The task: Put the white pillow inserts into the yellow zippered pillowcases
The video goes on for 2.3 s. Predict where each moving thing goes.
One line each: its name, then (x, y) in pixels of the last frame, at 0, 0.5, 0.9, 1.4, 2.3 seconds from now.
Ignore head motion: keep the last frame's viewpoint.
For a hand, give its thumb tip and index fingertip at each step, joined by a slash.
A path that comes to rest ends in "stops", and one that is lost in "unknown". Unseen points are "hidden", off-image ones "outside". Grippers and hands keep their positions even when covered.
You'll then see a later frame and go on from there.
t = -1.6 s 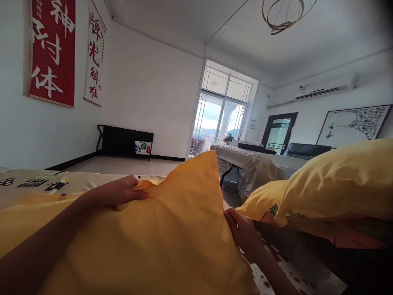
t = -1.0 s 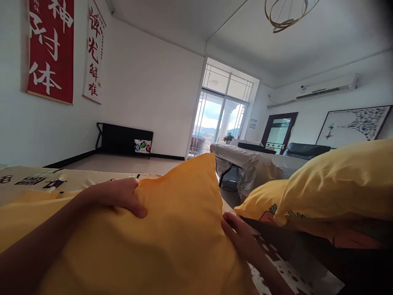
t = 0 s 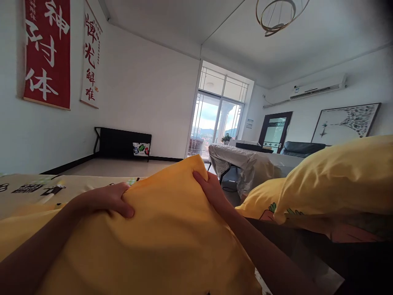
yellow zippered pillowcase: (154, 234) (139, 217) (147, 214) (162, 223) (151, 232)
left hand: (134, 216)/(142, 208) (172, 246)/(189, 233) (171, 262)/(172, 267) (160, 171)/(156, 166) (157, 183)/(145, 198)
right hand: (192, 171)/(193, 179) (194, 155)/(197, 165) (195, 148)/(203, 162) (201, 141)/(208, 154) (218, 219)/(220, 230)

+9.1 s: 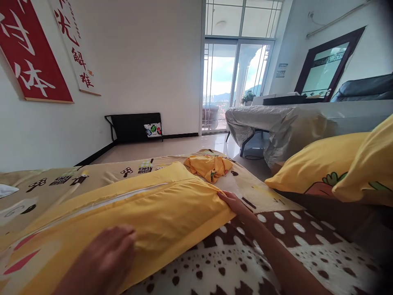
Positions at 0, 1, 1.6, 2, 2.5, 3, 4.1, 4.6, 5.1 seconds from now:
yellow zippered pillowcase: (120, 221) (129, 226) (135, 232) (134, 228) (130, 228) stops
white pillow insert: (101, 204) (114, 202) (113, 209) stops
left hand: (147, 248)/(155, 243) (192, 248)/(191, 250) (190, 287)/(186, 294) (194, 275)/(190, 277) (187, 241)/(191, 242) (196, 249)/(198, 244) (193, 253)/(192, 262) (184, 244)/(186, 241) (183, 252)/(183, 255)
right hand: (218, 192)/(213, 199) (222, 207)/(219, 207) (216, 196)/(216, 204) (212, 199)/(215, 207) (215, 198)/(218, 206) (218, 209)/(220, 216) (212, 197)/(216, 207) (216, 197)/(213, 193) (212, 202)/(209, 203)

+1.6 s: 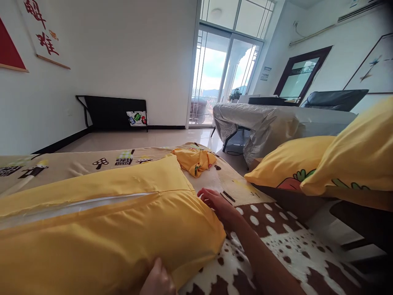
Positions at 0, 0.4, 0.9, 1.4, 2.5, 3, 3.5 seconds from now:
yellow zippered pillowcase: (104, 234) (103, 229) (98, 230) (98, 229) (96, 231) stops
left hand: (167, 284)/(162, 291) (171, 274)/(167, 276) (165, 240)/(170, 240) (176, 248)/(177, 242) (172, 252)/(170, 262) (162, 244)/(165, 240) (160, 253)/(161, 256)
right hand: (200, 191)/(199, 198) (195, 193)/(197, 201) (198, 192)/(201, 200) (201, 204)/(202, 209) (196, 192)/(198, 201) (199, 191)/(196, 187) (195, 196)/(192, 197)

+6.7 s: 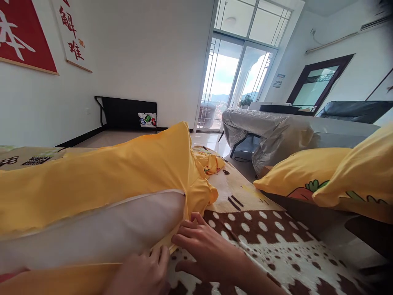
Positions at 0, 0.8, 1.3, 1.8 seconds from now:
yellow zippered pillowcase: (107, 180) (119, 177) (113, 187) (107, 189)
white pillow insert: (104, 234) (119, 218) (132, 231) (154, 234)
left hand: (157, 270)/(168, 257) (98, 191)/(105, 187) (113, 214)/(106, 228) (124, 246)/(134, 243)
right hand: (176, 272)/(179, 254) (181, 251)/(181, 246) (178, 221)/(178, 225) (183, 213)/(177, 206)

